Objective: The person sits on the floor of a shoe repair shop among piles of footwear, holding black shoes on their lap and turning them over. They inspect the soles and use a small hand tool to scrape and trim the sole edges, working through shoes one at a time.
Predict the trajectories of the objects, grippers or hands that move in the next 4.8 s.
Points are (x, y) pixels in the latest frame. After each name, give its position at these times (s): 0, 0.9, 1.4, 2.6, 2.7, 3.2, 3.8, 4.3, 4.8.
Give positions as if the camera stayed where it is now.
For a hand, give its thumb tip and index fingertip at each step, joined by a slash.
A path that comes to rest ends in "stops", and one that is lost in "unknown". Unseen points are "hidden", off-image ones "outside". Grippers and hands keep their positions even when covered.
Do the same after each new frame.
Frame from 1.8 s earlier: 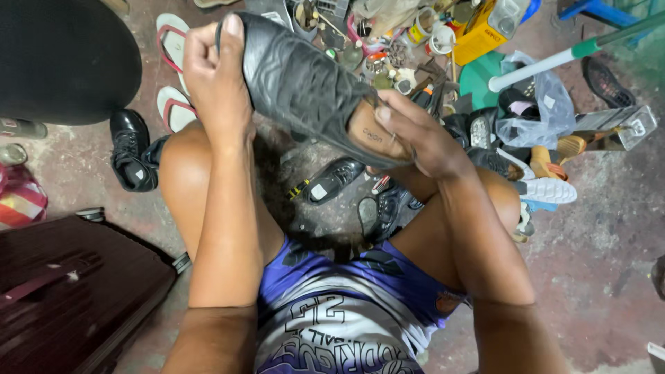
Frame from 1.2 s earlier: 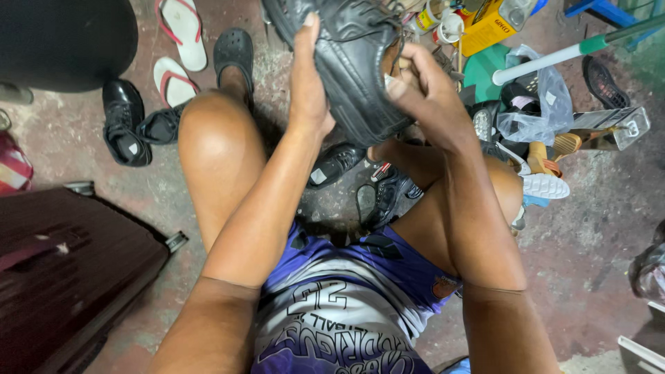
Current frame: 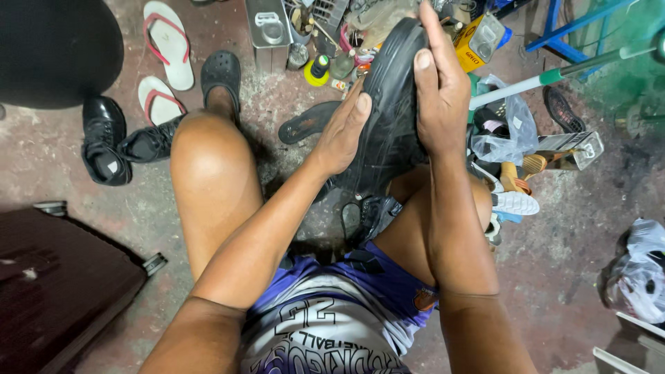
black brogue shoe with tan insole: (390, 109) (400, 132) (390, 133) (337, 139) (328, 133) (332, 121) (347, 106) (367, 101) (381, 97)
left hand: (365, 95)/(368, 69) (377, 99)/(382, 73) (376, 88)/(382, 78) (293, 42)/(306, 36) (273, 39)/(280, 33) (259, 46)/(260, 33) (240, 45)/(251, 47) (260, 44)/(266, 43) (283, 38)/(297, 24)
right hand: (422, 57)/(428, 16) (444, 66)/(425, 49) (410, 76)/(412, 57) (347, 181)/(343, 141) (349, 181)/(351, 119) (402, 145)/(369, 118) (403, 143)/(393, 107) (415, 124)/(404, 99) (491, 89)/(454, 67)

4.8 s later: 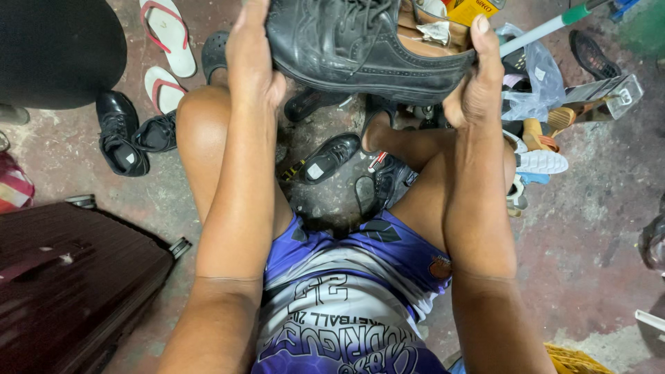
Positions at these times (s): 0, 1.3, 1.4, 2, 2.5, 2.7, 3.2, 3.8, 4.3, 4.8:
black brogue shoe with tan insole: (364, 47) (522, 160) (522, 164) (553, 141) (542, 149) (539, 157) (539, 157) (539, 157) hidden hidden
black thick-soled shoe without laces: hidden hidden hidden (478, 133) (478, 133) (478, 133) (477, 143) (546, 150) (552, 172) (446, 137)
left hand: outside (487, 115)/(479, 102) (538, 212)/(546, 193) (434, 102)/(437, 74) (225, 153)/(229, 143) (241, 166)/(243, 166) (236, 183)/(237, 189) (274, 160)/(267, 155) (288, 153)/(287, 163) (161, 155)/(169, 152)
right hand: (484, 22)/(444, 6) (548, 196)/(530, 185) (547, 195)/(531, 183) (581, 153)/(560, 143) (522, 164)/(545, 167) (417, 193)/(426, 184) (389, 184)/(403, 178) (501, 192)/(460, 166) (568, 215)/(490, 157) (487, 163)/(435, 129)

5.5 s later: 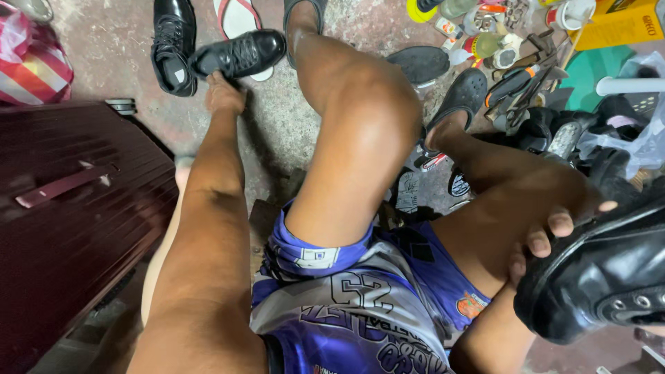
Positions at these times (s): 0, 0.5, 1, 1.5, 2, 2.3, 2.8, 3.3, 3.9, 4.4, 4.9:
black thick-soled shoe without laces: (603, 270) (572, 242) (570, 259) outside outside outside outside (607, 301) (653, 342) outside outside
black laced shoe with stripped sole: (239, 55) (218, 51) (252, 34) (378, 93) (510, 195) (514, 157) (355, 61) (238, 95) (391, 168) (421, 172) (510, 199)
left hand: (249, 88)/(214, 66) (212, 60)/(204, 61) (199, 54)/(228, 33) (375, 171)/(331, 149) (454, 190)/(491, 190) (481, 235)/(467, 199) (354, 146)/(307, 148) (243, 142)/(230, 150) (322, 186)/(339, 177) (417, 262)/(410, 251) (405, 260)/(410, 192)
right hand: (616, 269)/(601, 221) (596, 250)/(577, 184) (591, 307)/(511, 195) (605, 328)/(556, 287) (575, 299)/(591, 316) (577, 274)/(572, 277) (583, 286)/(545, 260) (566, 303)/(544, 197) (563, 279)/(644, 241) (553, 304)/(618, 267) (434, 373)/(554, 321)

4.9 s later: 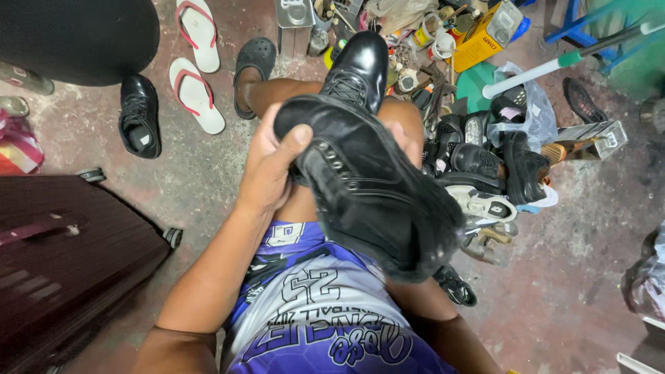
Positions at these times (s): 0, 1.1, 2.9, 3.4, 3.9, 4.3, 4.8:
black thick-soled shoe without laces: (369, 187) (241, 112) (299, 90) (295, 76) stops
black laced shoe with stripped sole: (355, 75) (403, 86) (362, 83) (365, 75) stops
left hand: (304, 127)/(306, 102) (224, 49)/(234, 21) outside outside outside outside outside
right hand: (347, 207)/(395, 126) (440, 54)/(401, 45) (395, 52)/(366, 46) (396, 47)/(366, 41) (397, 45)/(364, 42) (392, 45)/(365, 38) (391, 46)/(365, 39)

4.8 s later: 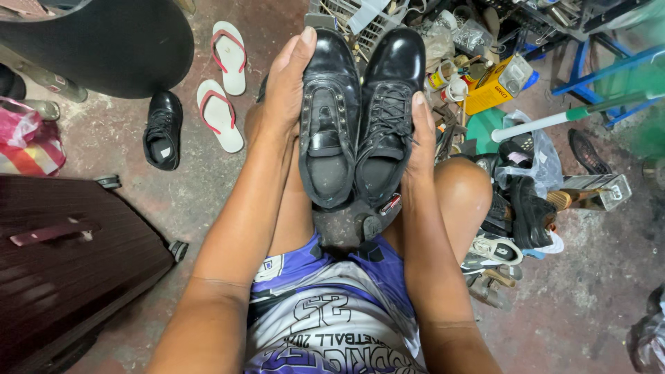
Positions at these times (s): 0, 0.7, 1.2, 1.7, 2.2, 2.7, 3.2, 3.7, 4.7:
black thick-soled shoe without laces: (329, 116) (151, 240) (164, 240) (154, 226) (289, 133) (387, 135) (358, 134) (290, 107) (375, 82)
black laced shoe with stripped sole: (389, 116) (368, 77) (291, 121) (192, 109) stops
black laced shoe with white label: (356, 189) (356, 189) (356, 189) (356, 189) (356, 189) (356, 189) (356, 189) (356, 189) (375, 209)
left hand: (304, 30)/(330, 43) (67, 206)/(105, 197) (86, 206)/(121, 196) (69, 190)/(122, 184) (275, 132)/(238, 75) (360, 126)/(350, 114) (364, 128)/(362, 130) (253, 72)/(259, 74) (371, 57)/(370, 49)
right hand: (423, 96)/(398, 87) (368, 70)/(340, 61) (275, 104)/(264, 103) (214, 146)/(210, 145) (329, 179)/(326, 133) (384, 189)/(425, 148) (366, 188)/(408, 142) (480, 225)/(485, 221) (391, 242)/(394, 241)

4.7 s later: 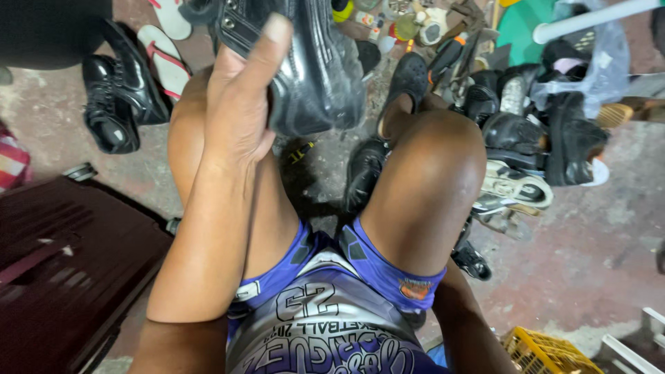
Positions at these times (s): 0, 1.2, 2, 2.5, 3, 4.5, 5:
black thick-soled shoe without laces: (296, 57) (283, 97) (317, 96) (332, 110) (289, 86) (209, 48) (214, 47)
left hand: (270, 22)/outside (242, 72)/(255, 61) (336, 154)/(346, 128) (344, 134)/(351, 107) (297, 88)/(295, 61) (230, 76)/(230, 52) (234, 69)/(229, 40)
right hand: (393, 193)/(397, 190) (450, 190)/(450, 188) (374, 150)/(363, 119) (441, 189)/(457, 143) outside (281, 129)/(282, 137) (286, 125)/(284, 132)

